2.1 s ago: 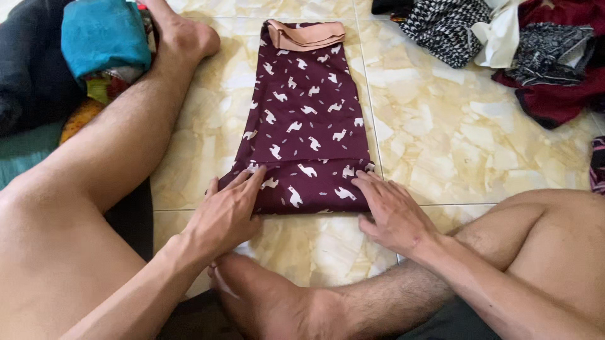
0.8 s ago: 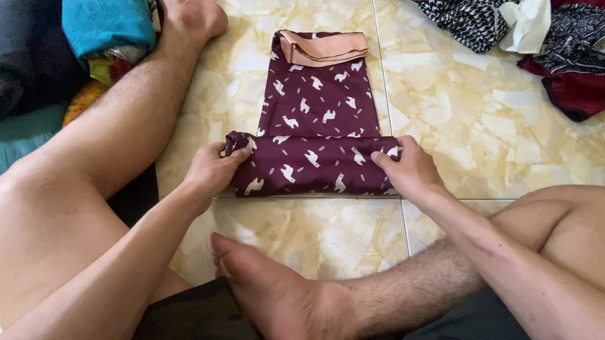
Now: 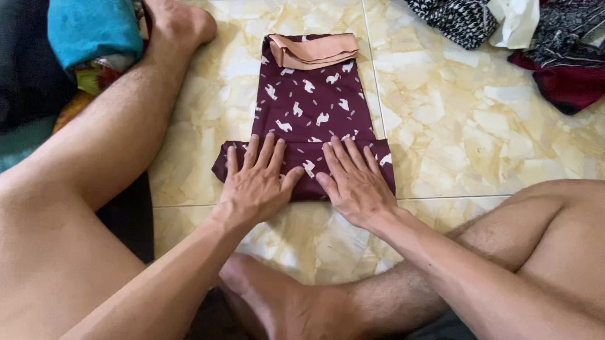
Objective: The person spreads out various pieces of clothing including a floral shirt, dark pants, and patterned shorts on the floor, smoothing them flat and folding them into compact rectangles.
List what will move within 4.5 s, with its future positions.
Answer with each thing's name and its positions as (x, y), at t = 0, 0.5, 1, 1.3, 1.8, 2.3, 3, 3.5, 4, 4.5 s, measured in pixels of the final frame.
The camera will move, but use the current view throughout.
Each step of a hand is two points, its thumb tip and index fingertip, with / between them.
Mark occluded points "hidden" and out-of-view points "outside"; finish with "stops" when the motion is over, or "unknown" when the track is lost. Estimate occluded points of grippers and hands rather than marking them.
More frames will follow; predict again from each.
left hand: (304, 166)/(284, 144) (321, 81)/(309, 64) (296, 124)/(292, 121) (302, 156)/(296, 149) (338, 69)/(339, 50) (307, 139)/(305, 119) (256, 204)/(271, 183) (258, 143)/(249, 149) (252, 156)/(236, 148) (320, 180)/(311, 139)
right hand: (319, 175)/(326, 148) (322, 177)/(327, 143) (319, 177)/(322, 144) (321, 178)/(325, 147) (324, 183)/(329, 149) (318, 190)/(325, 158) (375, 205)/(353, 177) (369, 135)/(371, 140) (364, 138)/(379, 123) (313, 163)/(324, 134)

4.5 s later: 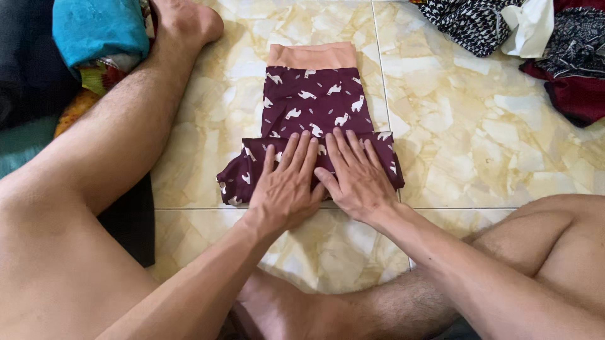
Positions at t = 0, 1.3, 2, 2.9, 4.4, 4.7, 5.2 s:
maroon llama-print pants with peach cuffs: (312, 129) (303, 176) (304, 170) (304, 173) (297, 172) (303, 181) (310, 191)
left hand: (323, 185)/(315, 142) (235, 178)/(237, 188) (320, 207)/(309, 168) (255, 220)/(263, 206) (285, 172)/(257, 141) (260, 176)/(223, 155) (337, 208)/(318, 203)
right hand: (317, 168)/(329, 138) (367, 168)/(357, 172) (303, 191)/(315, 163) (368, 214)/(350, 192) (330, 179)/(338, 147) (334, 192)/(360, 189) (312, 187)/(332, 190)

